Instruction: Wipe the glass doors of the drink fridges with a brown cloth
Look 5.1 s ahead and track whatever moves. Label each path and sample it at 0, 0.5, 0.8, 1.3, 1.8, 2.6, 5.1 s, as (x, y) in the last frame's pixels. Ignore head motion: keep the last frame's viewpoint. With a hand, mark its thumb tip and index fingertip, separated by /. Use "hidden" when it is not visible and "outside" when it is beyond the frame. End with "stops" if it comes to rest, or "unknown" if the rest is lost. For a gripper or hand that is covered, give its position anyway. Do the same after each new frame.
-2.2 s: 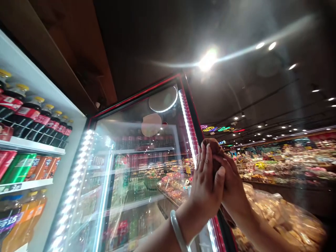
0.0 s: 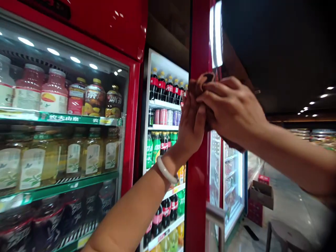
brown cloth: (206, 91) (166, 152) (156, 183) (149, 182) (153, 185) (168, 165) (192, 165)
red-framed glass fridge door: (205, 175) (194, 139) (188, 155) (184, 152) (182, 151) (185, 155) (185, 155)
left hand: (199, 107)/(199, 87) (158, 165)/(165, 149) (151, 195)/(157, 175) (152, 206)/(146, 191) (153, 204)/(147, 187) (165, 187)/(161, 176) (193, 171)/(192, 162)
right hand: (202, 110)/(198, 106) (164, 172)/(162, 166) (155, 199)/(155, 194) (147, 199)/(144, 194) (150, 200)/(148, 194) (169, 175)/(167, 171) (197, 168)/(194, 169)

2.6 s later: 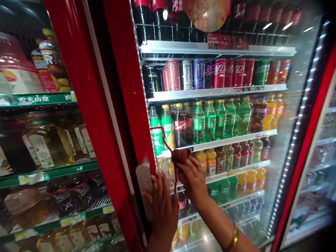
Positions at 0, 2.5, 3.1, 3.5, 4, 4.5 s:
brown cloth: (180, 157) (232, 157) (261, 148) (262, 151) (273, 145) (282, 144)
left hand: (173, 191)/(164, 176) (233, 166)/(230, 152) (254, 166)/(251, 152) (256, 161)/(258, 147) (257, 162)/(263, 148) (275, 156)/(282, 143)
right hand: (182, 174)/(177, 167) (241, 163)/(235, 163) (261, 157)/(259, 155) (264, 156)/(261, 152) (272, 151)/(272, 143) (285, 149)/(281, 142)

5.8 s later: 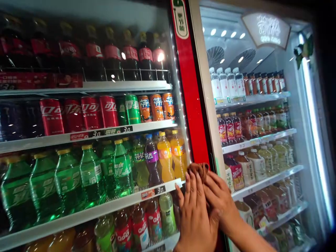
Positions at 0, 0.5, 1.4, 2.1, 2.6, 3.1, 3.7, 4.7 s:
brown cloth: (199, 172) (203, 143) (211, 93) (213, 44) (222, 49) (224, 68) (249, 59) (262, 69)
left hand: (217, 204)/(199, 175) (216, 147)/(195, 121) (236, 114)/(208, 95) (233, 54)/(208, 47) (235, 64)/(213, 54) (243, 86)/(220, 71) (260, 73)/(234, 64) (252, 82)/(244, 68)

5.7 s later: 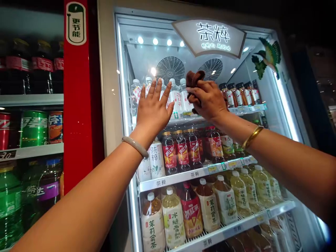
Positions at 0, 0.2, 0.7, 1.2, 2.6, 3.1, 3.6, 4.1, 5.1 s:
brown cloth: (195, 83) (215, 85) (218, 89) (231, 86) (261, 89) (279, 83) (295, 84) (300, 80) (322, 109)
left hand: (176, 102)/(172, 83) (176, 102)/(175, 84) (187, 104)/(182, 84) (217, 98)/(213, 83) (254, 99)/(253, 86) (269, 100)/(265, 86) (276, 105)/(274, 89) (291, 98)/(286, 85) (318, 116)/(305, 104)
right hand: (197, 98)/(190, 89) (204, 102)/(203, 91) (212, 103)/(208, 92) (225, 99)/(220, 92) (260, 100)/(255, 94) (273, 97)/(268, 90) (286, 98)/(282, 91) (290, 94)/(288, 86) (309, 117)/(306, 112)

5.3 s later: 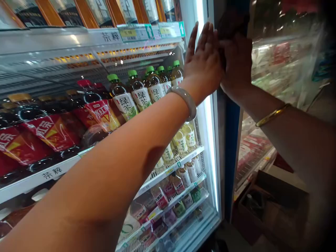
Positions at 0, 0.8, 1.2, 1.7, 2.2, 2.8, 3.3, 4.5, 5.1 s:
brown cloth: (232, 40) (227, 72) (226, 54) (222, 66) (224, 71) (201, 112) (190, 128) (155, 166) (137, 198)
left hand: (216, 61)/(214, 30) (212, 82)/(214, 60) (211, 81)/(214, 57) (210, 81)/(214, 58) (206, 96)/(208, 72) (189, 122)/(190, 101) (182, 143)/(175, 125) (151, 182)/(142, 163) (121, 211)/(112, 191)

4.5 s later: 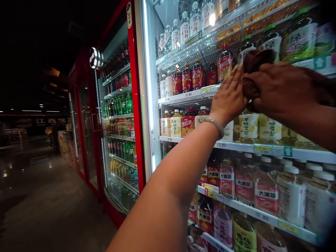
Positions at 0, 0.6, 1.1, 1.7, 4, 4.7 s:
brown cloth: (257, 67) (226, 97) (211, 82) (223, 102) (163, 118) (162, 135)
left hand: (243, 91)/(243, 73) (209, 106)/(212, 90) (210, 104)/(203, 83) (222, 100)/(221, 85) (162, 116)/(161, 110) (162, 133)/(159, 126)
right hand: (250, 97)/(248, 81) (225, 110)/(221, 103) (207, 102)/(203, 89) (225, 91)/(221, 77) (187, 115)/(182, 102) (188, 115)/(185, 102)

